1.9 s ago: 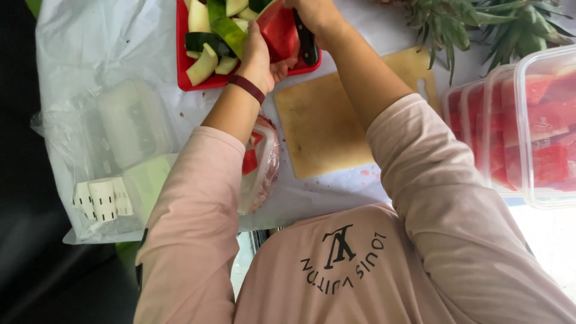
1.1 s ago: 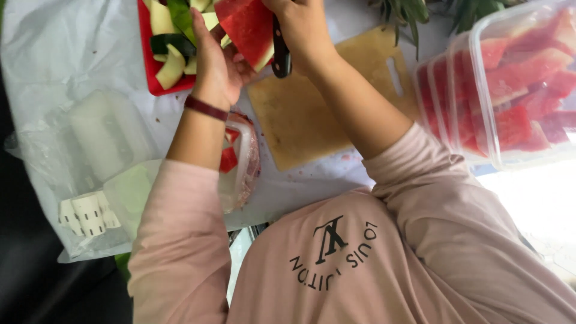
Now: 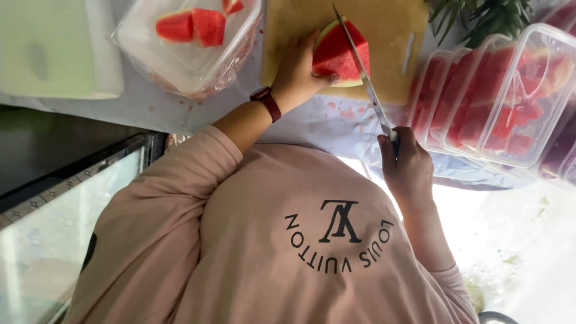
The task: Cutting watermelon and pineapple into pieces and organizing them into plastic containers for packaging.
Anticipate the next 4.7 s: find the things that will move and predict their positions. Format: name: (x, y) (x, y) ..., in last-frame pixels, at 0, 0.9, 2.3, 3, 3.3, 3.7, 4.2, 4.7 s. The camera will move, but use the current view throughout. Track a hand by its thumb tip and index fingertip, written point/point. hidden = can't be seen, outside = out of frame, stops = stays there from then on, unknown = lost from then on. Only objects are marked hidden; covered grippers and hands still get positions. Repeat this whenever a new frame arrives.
black-handled kitchen knife: (369, 86) (361, 92) (357, 89) (392, 131) (419, 93) (352, 41) (257, 74) (267, 70)
watermelon wedge: (342, 54) (342, 53) (351, 51) (367, 45) (389, 45) outside outside outside
left hand: (339, 77)/(326, 37) (334, 81)/(318, 32) (350, 97)/(331, 14) (344, 55)/(356, 12) (395, 33)/(385, 12) outside outside outside
right hand: (385, 138)/(394, 140) (374, 132)/(388, 137) (366, 120)/(379, 121) (380, 163)/(388, 170) (386, 151)/(384, 152) (368, 133)/(361, 114) (302, 107)/(313, 100) (312, 99)/(324, 99)

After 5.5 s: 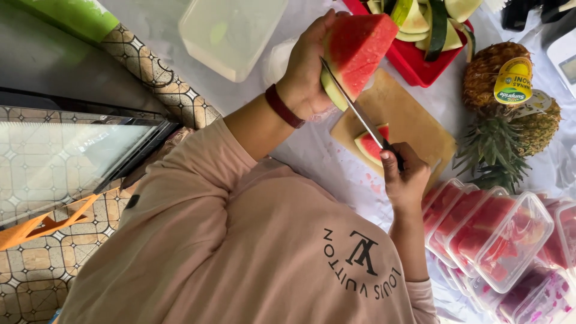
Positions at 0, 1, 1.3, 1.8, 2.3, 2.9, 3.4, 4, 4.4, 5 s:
black-handled kitchen knife: (363, 120) (370, 117) (369, 113) (374, 108) (418, 121) (407, 91) (411, 73) (374, 97) (361, 113) (349, 100)
watermelon wedge: (356, 52) (357, 51) (358, 48) (346, 44) (343, 44) (346, 50) (340, 65) (321, 42) (323, 38) (327, 54)
left hand: (337, 10)/(348, 33) (326, 14)/(338, 22) (324, 13)/(336, 20) (334, 13)/(336, 27) outside/(338, 5) (311, 8)/(338, 12) (325, 43)/(355, 36) (301, 9)/outside (293, 0)/outside (296, 19)/(317, 34)
right hand: (384, 152)/(386, 159) (377, 142)/(387, 150) (375, 138)/(386, 146) (382, 141)/(399, 143) (401, 162)/(400, 168) (364, 104)/(362, 107) (378, 73)/(398, 79) (376, 143)/(388, 143) (374, 155)/(385, 155) (363, 142)/(377, 140)

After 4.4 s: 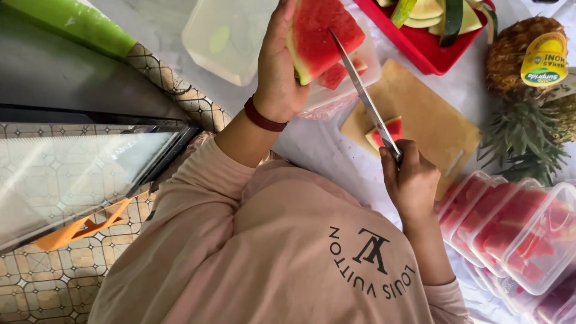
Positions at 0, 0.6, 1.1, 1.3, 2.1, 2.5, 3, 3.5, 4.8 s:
black-handled kitchen knife: (371, 108) (358, 95) (354, 100) (355, 101) (383, 111) (374, 111) (373, 104) (396, 99) (342, 118)
watermelon wedge: (321, 36) (327, 51) (317, 71) (311, 64) (328, 43) (324, 50) (328, 57) (313, 75) (310, 70)
left hand: (287, 1)/outside (294, 19)/(316, 32) (315, 27)/(331, 52) (300, 17)/(323, 40) (322, 54)/(318, 10) (326, 58)/(320, 15) (333, 57)/(330, 23) (308, 28)/(314, 10) (316, 28)/(328, 33)
right hand: (387, 150)/(398, 149) (374, 137)/(389, 135) (381, 139)/(397, 137) (381, 140)/(401, 139) (395, 149)/(396, 160) (386, 142)/(389, 155) (385, 119)/(380, 131) (387, 139)/(394, 130) (371, 146)/(373, 136)

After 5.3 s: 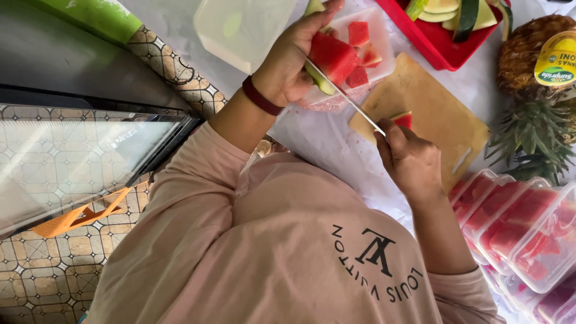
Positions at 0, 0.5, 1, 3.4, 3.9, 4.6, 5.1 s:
black-handled kitchen knife: (356, 106) (402, 91) (373, 102) (438, 170) (408, 165) (457, 164) (434, 177)
watermelon wedge: (331, 59) (315, 48) (310, 60) hidden hidden hidden hidden
watermelon wedge: (401, 121) (401, 121) (401, 121) (401, 121) (399, 130) (431, 115) (465, 98)
left hand: (332, 11)/(340, 4) outside/(326, 5) (348, 15)/(369, 30) unknown
right hand: (383, 134)/(385, 125) (402, 143)/(409, 145) (399, 137)/(403, 149) (421, 200)/(422, 205) (401, 195)/(404, 190) (447, 205)/(446, 188) (443, 223)/(447, 204)

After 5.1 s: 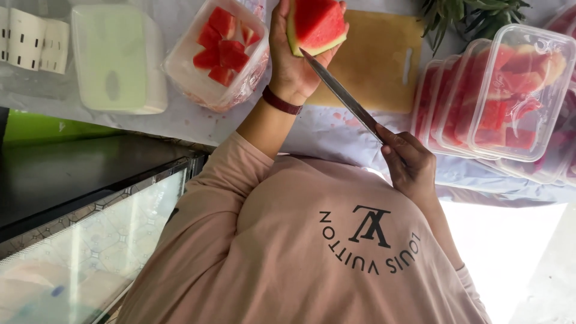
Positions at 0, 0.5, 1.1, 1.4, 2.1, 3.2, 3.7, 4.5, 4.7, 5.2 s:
black-handled kitchen knife: (356, 108) (346, 100) (341, 93) (342, 98) (339, 95) (352, 93) (348, 97) (359, 96) (360, 96) (344, 89)
watermelon wedge: (317, 24) (304, 15) (300, 9) outside outside (298, 7) (287, 12) (287, 29) (287, 28) outside
left hand: outside outside outside outside outside outside outside outside/(307, 7) outside/(313, 15) (267, 18)/outside
right hand: (386, 147)/(383, 126) (375, 134)/(371, 115) (366, 122)/(361, 106) (361, 126)/(355, 109) (365, 131)/(363, 112) (374, 121)/(370, 103) (366, 120)/(365, 104) (370, 110)/(371, 99) (372, 107)/(371, 97) (364, 121)/(361, 103)

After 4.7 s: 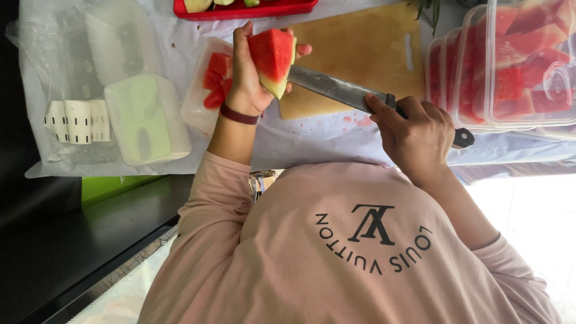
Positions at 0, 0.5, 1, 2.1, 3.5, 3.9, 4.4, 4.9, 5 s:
black-handled kitchen knife: (360, 99) (342, 96) (339, 108) (341, 102) (349, 105) (346, 106) (347, 109) (376, 119) (385, 113)
watermelon wedge: (273, 59) (275, 30) (268, 31) (264, 46) (271, 57) (277, 56) (280, 60) (277, 55) (279, 60)
left hand: (251, 22)/(294, 39) (253, 55)/(256, 19) (279, 47)/(260, 27) (229, 34)/(253, 23) (243, 34)/(281, 37) (253, 37)/(282, 38) (258, 47)/(286, 43) (248, 39)/(279, 33) (251, 41)/(280, 37)
right hand: (374, 107)/(370, 98) (370, 123)/(363, 106) (365, 130)/(355, 113) (366, 125)/(360, 107) (366, 119)/(363, 104) (364, 124)/(362, 105) (367, 130)/(363, 109) (406, 142)/(401, 125) (407, 144)/(405, 122)

